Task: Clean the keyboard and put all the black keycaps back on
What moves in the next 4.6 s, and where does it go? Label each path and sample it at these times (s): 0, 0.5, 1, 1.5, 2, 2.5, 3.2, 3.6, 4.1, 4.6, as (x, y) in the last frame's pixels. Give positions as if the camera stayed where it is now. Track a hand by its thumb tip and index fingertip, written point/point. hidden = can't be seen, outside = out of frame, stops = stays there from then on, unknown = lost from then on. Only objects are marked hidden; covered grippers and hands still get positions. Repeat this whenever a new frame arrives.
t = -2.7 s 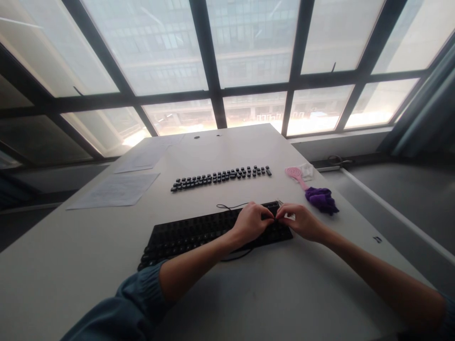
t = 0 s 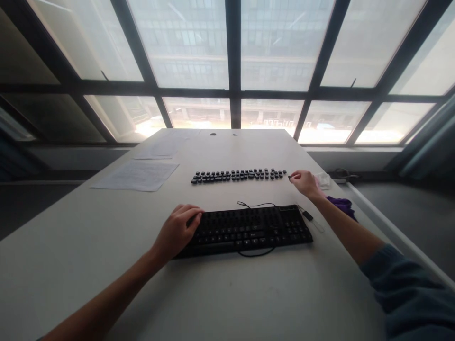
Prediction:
black keycap: (289, 177) (303, 216) (302, 217) (299, 216) (299, 217) (301, 214) hidden hidden hidden hidden
left hand: (201, 215)/(204, 215) (187, 212)/(190, 208) (187, 213)/(190, 209) (188, 213)/(191, 210) (188, 213)/(191, 210) (188, 213)/(191, 210) (179, 189)/(180, 185) (192, 182)/(193, 180) (193, 183)/(195, 182) (189, 188)/(191, 186)
right hand: (292, 180)/(291, 179) (304, 219)/(303, 217) (303, 218)/(302, 218) (299, 216)/(301, 218) (298, 219)/(300, 216) (301, 211)/(302, 216) (240, 189)/(241, 190) (203, 180)/(203, 181) (199, 181)/(199, 184) (196, 187)/(195, 189)

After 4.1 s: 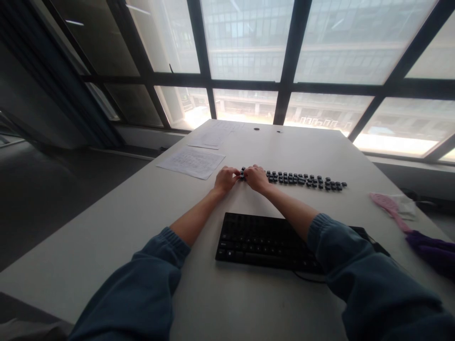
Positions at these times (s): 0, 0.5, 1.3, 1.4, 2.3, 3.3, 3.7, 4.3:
wide black keycap: (237, 177) (237, 180) (227, 226) (227, 226) (228, 230) (228, 232) hidden hidden
black keycap: (243, 178) (244, 182) (234, 228) (234, 227) (233, 230) (235, 230) hidden hidden
left hand: (240, 177)/(241, 176) (238, 181)/(239, 179) (228, 228)/(230, 226) (228, 228)/(230, 226) (228, 231)/(231, 231) (229, 231)/(228, 236) (225, 225)/(231, 222) (239, 185)/(240, 182)
right hand: (246, 176)/(245, 178) (246, 182)/(243, 183) (237, 229)/(233, 230) (237, 230)/(233, 230) (236, 230)/(235, 237) (235, 232)/(237, 239) (240, 227)/(235, 230) (267, 185)/(264, 184)

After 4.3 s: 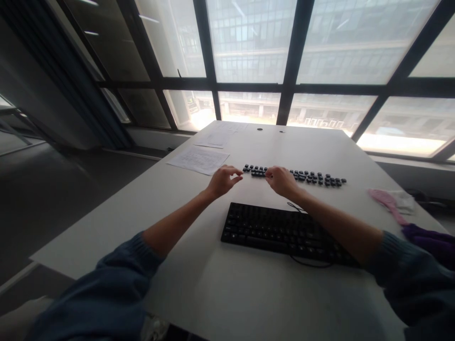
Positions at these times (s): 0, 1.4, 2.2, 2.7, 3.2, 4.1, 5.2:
black keycap: (253, 174) (246, 213) (246, 217) (246, 218) (247, 217) (247, 217) hidden
black keycap: (257, 174) (250, 215) (249, 217) (249, 218) (250, 218) (250, 218) hidden
left hand: (241, 179)/(243, 176) (246, 214)/(247, 213) (244, 216)/(247, 217) (246, 219)/(247, 221) (247, 217)/(244, 224) (246, 217)/(246, 221) (262, 175)/(263, 175)
right hand: (267, 179)/(265, 179) (252, 216)/(250, 217) (252, 218)/(249, 219) (251, 219)/(251, 223) (250, 220)/(252, 226) (251, 219)/(252, 224) (265, 173)/(264, 176)

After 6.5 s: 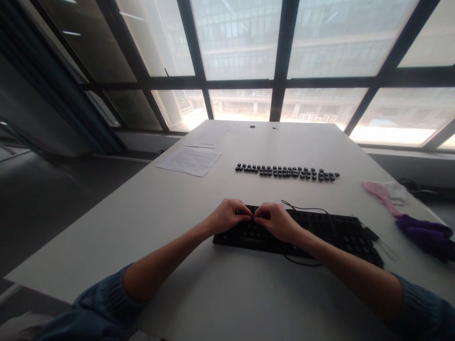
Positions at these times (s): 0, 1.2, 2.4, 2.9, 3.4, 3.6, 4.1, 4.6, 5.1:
black keycap: (261, 174) (261, 174) (261, 174) (261, 174) (262, 173) (261, 175) (262, 215) (266, 220) (266, 221)
black keycap: (265, 174) (265, 174) (265, 174) (265, 174) (266, 173) (265, 173) (269, 215) (270, 220) (270, 221)
left hand: (250, 218)/(253, 217) (249, 225)/(254, 225) (248, 206)/(252, 203) (260, 174)/(260, 172) (261, 175)/(262, 176) (259, 179)/(260, 177) (259, 215)/(260, 213) (264, 220)/(264, 221) (264, 221)/(265, 223)
right hand: (256, 220)/(255, 221) (253, 221)/(257, 228) (264, 210)/(261, 210) (269, 173)/(268, 173) (265, 173)/(265, 176) (265, 174)/(263, 177) (270, 215)/(269, 217) (268, 221)/(268, 223) (269, 222)/(267, 226)

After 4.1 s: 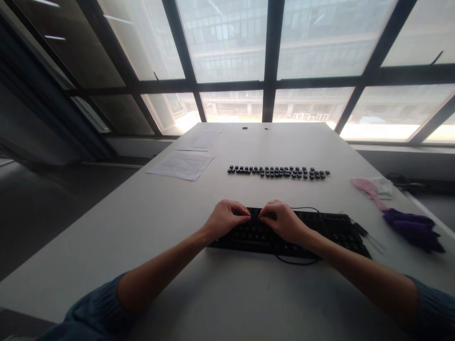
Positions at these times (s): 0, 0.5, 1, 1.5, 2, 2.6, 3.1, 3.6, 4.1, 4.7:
black keycap: (251, 218) (256, 223) (256, 224) (256, 223) (256, 222) (256, 224) (256, 227) (255, 226) hidden hidden
left hand: (250, 218)/(252, 216) (256, 222)/(256, 223) (255, 223)/(256, 225) (254, 222)/(256, 226) (253, 220)/(256, 222) (254, 221)/(257, 223) (255, 226)/(256, 229) (254, 225)/(256, 227) (257, 176)/(258, 174) (263, 174)/(263, 176)
right hand: (262, 217)/(260, 219) (260, 223)/(259, 225) (260, 224)/(259, 228) (262, 223)/(260, 228) (262, 224)/(260, 228) (262, 224)/(260, 228) (260, 226)/(261, 231) (261, 226)/(260, 229) (275, 176)/(273, 176) (268, 174)/(266, 177)

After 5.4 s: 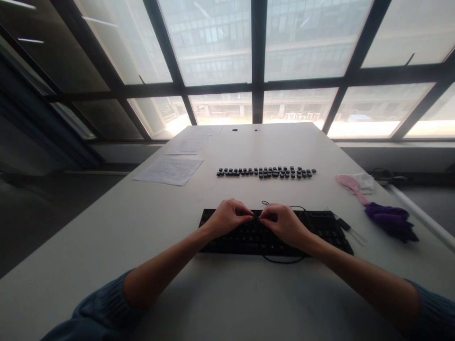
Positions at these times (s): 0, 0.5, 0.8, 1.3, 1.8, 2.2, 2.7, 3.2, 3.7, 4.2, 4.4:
black keycap: (254, 217) (253, 224) (254, 225) (254, 227) (255, 229) (254, 230) hidden hidden hidden hidden hidden
black keycap: (259, 219) (257, 224) (258, 225) (258, 227) (259, 228) (259, 229) hidden hidden hidden hidden hidden
black keycap: (261, 176) (261, 176) (261, 176) (261, 176) (261, 176) (261, 176) (261, 176) (260, 174) (261, 175) (265, 218) (265, 221)
black keycap: (265, 176) (265, 176) (265, 176) (265, 176) (265, 176) (265, 176) (265, 176) (264, 174) (265, 173) (269, 218) (270, 221)
left hand: (252, 217)/(254, 216) (254, 224)/(257, 225) (254, 225)/(257, 226) (255, 225)/(256, 228) (254, 230)/(255, 232) (254, 230)/(255, 233) (254, 183)/(255, 182) (260, 176)/(263, 178) (260, 178)/(262, 178) (265, 220)/(266, 220) (264, 222)/(266, 221)
right hand: (262, 219)/(261, 221) (260, 224)/(259, 226) (261, 225)/(261, 229) (262, 227)/(262, 232) (261, 229)/(261, 233) (261, 228)/(262, 233) (274, 181)/(272, 182) (265, 174)/(263, 176) (267, 176)/(264, 177) (273, 222)/(270, 222) (273, 222)/(270, 224)

